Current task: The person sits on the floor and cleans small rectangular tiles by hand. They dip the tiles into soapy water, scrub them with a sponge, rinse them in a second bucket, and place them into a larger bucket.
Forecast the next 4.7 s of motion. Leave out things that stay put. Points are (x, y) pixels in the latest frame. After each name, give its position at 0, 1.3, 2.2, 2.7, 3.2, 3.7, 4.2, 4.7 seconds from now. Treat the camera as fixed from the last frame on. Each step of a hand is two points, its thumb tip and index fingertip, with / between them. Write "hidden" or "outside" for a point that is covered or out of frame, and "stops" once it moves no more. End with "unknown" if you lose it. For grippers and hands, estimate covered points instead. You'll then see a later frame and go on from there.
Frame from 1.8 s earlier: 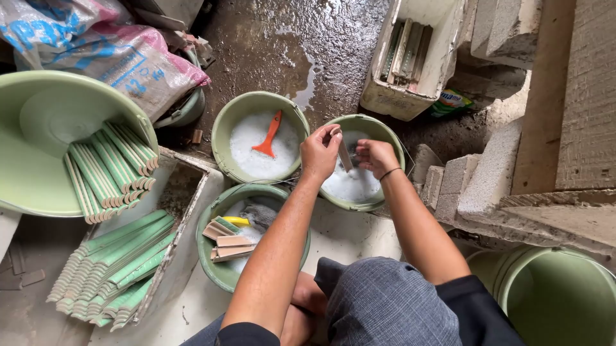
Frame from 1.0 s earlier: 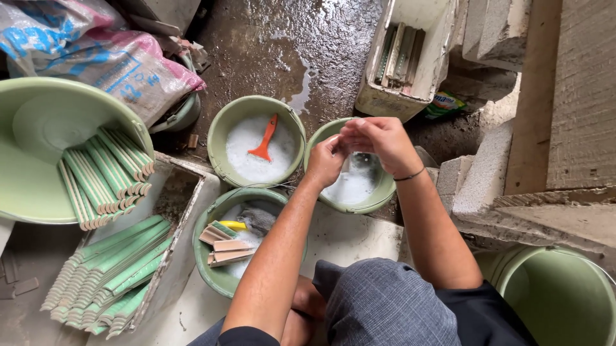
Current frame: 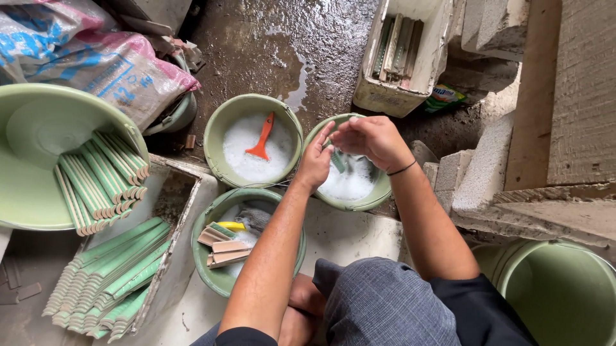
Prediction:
green curved tile strip: (336, 159) (336, 154) (336, 162) (338, 140) (340, 172) (331, 179) (331, 183) (327, 185)
left hand: (330, 148)/(332, 119) (340, 147)/(338, 115) (337, 144)/(333, 117) (351, 141)/(350, 112) (347, 178)/(352, 156) (337, 183)/(343, 161) (341, 186)/(345, 170) (341, 190)/(342, 173)
right hand: (347, 120)/(337, 128) (365, 114)/(358, 112) (342, 119)/(332, 119) (362, 173)/(360, 164) stops

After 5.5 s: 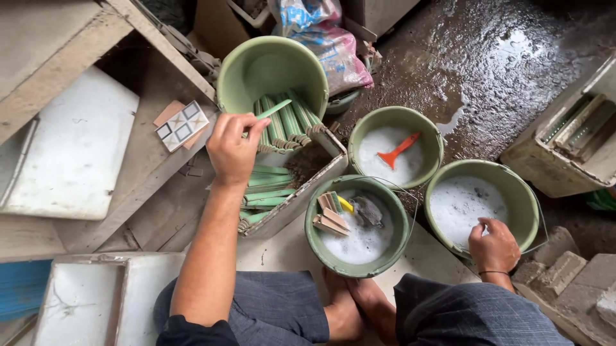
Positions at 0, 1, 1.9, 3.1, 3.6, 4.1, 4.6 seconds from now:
green curved tile strip: (335, 219) (335, 219) (338, 220) (401, 190) (460, 182) (474, 179) (472, 183)
left hand: (269, 119)/(254, 125) (304, 147)/(293, 116) (332, 212)/(331, 212) (390, 191)/(400, 189) (455, 182)/(460, 167) (471, 174)/(474, 158) (475, 178)/(479, 164)
right hand: (482, 228)/(477, 221) (482, 226)/(477, 220) (480, 224)/(478, 218) (494, 198)/(492, 190) (490, 197)/(489, 188) (486, 197)/(481, 185) (480, 194)/(474, 189)

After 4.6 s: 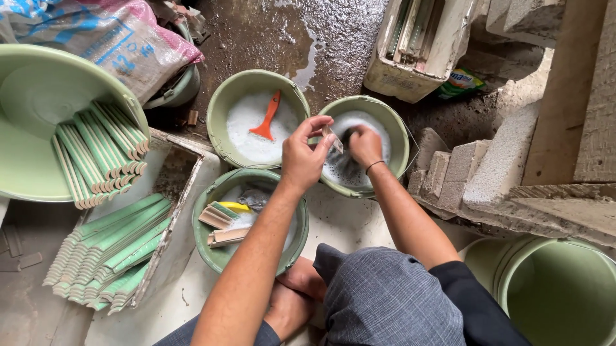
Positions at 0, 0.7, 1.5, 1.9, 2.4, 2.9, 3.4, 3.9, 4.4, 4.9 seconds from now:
green curved tile strip: (333, 140) (337, 146) (338, 141) (336, 144) (337, 137) (334, 141) (337, 142) (339, 152) (341, 149) (336, 145)
left hand: (332, 135)/(330, 119) (339, 154)/(332, 120) (341, 147)/(331, 109) (337, 149)/(327, 112) (339, 143)/(327, 104) (336, 143)/(325, 105) (336, 143)/(326, 107) (338, 136)/(334, 125) stops
right hand: (355, 133)/(349, 129) (349, 115)/(344, 125) (350, 145)/(353, 143) (353, 115)/(343, 124) (351, 133)/(348, 127) (354, 119)/(347, 126) (360, 109)/(355, 105) (357, 136)/(353, 139) (359, 112)/(350, 108) (356, 139)/(355, 143)

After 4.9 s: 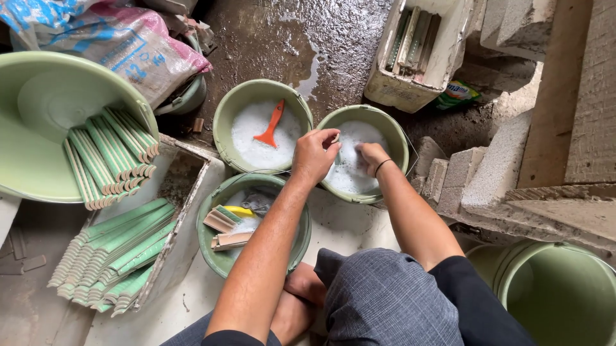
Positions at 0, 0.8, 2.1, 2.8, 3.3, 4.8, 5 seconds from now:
green curved tile strip: (337, 151) (337, 133) (332, 166) (319, 168) (253, 170) (114, 142) (113, 141)
left hand: (338, 144)/(338, 131) (343, 138)/(345, 125) (331, 167)/(339, 159) (310, 168)/(316, 160) (242, 184)/(236, 164) (145, 161)/(129, 147) (146, 162)/(123, 151)
right hand: (356, 147)/(354, 151) (359, 157)/(362, 157) (366, 168)/(363, 164) stops

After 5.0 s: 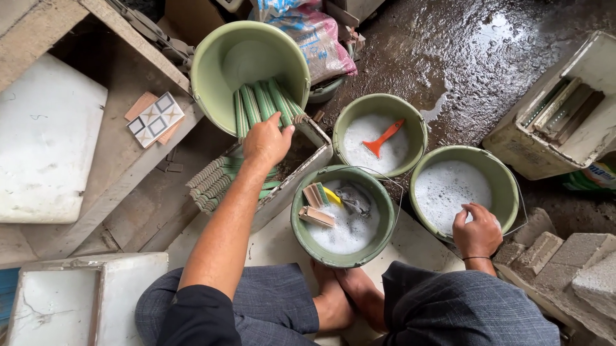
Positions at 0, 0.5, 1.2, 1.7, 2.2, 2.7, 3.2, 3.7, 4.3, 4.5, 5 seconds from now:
green curved tile strip: (320, 215) (320, 215) (320, 215) (320, 215) (320, 215) (320, 215) (320, 215) (320, 215) (324, 220) (335, 216) (413, 177)
left hand: (291, 126)/(277, 113) (290, 120)/(282, 111) (299, 121)/(297, 120) (289, 133)/(301, 115) (293, 126)/(295, 123) (303, 112)/(296, 114) (251, 114)/(248, 105) (263, 124)/(265, 121) (313, 220)/(314, 214) (326, 221)/(327, 208) (405, 193)/(406, 172)
right hand: (465, 213)/(461, 206) (464, 211)/(462, 206) (465, 210)/(463, 206) (464, 211)/(463, 206) (466, 211)/(464, 206) (465, 211)/(463, 206) (466, 214)/(463, 207) (466, 215)/(461, 208) (464, 211)/(462, 207) (464, 211)/(462, 205) (433, 188)/(430, 182)

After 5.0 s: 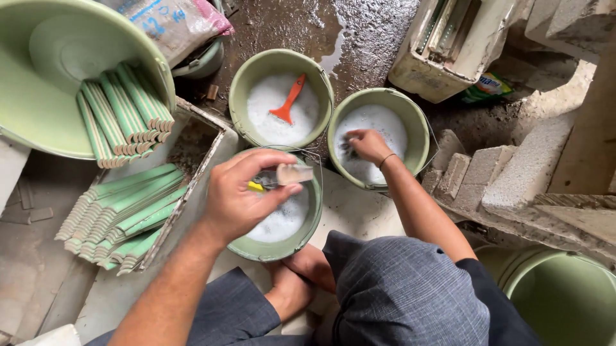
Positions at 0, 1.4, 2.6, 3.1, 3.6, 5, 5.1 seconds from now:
green curved tile strip: (294, 174) (360, 138) (354, 139) (360, 139) (360, 130) (201, 210) (206, 202)
left hand: (299, 185)/(293, 161) (363, 146)/(366, 130) (357, 143)/(362, 130) (364, 143)/(369, 130) (367, 144)/(373, 131) (185, 179)/(182, 161) (206, 175)/(204, 159)
right hand: (349, 141)/(345, 135) (372, 120)/(371, 121) (353, 131)/(360, 127) (363, 146)/(372, 127) (366, 142)/(376, 125) (279, 194)/(284, 188) (270, 201)/(279, 193)

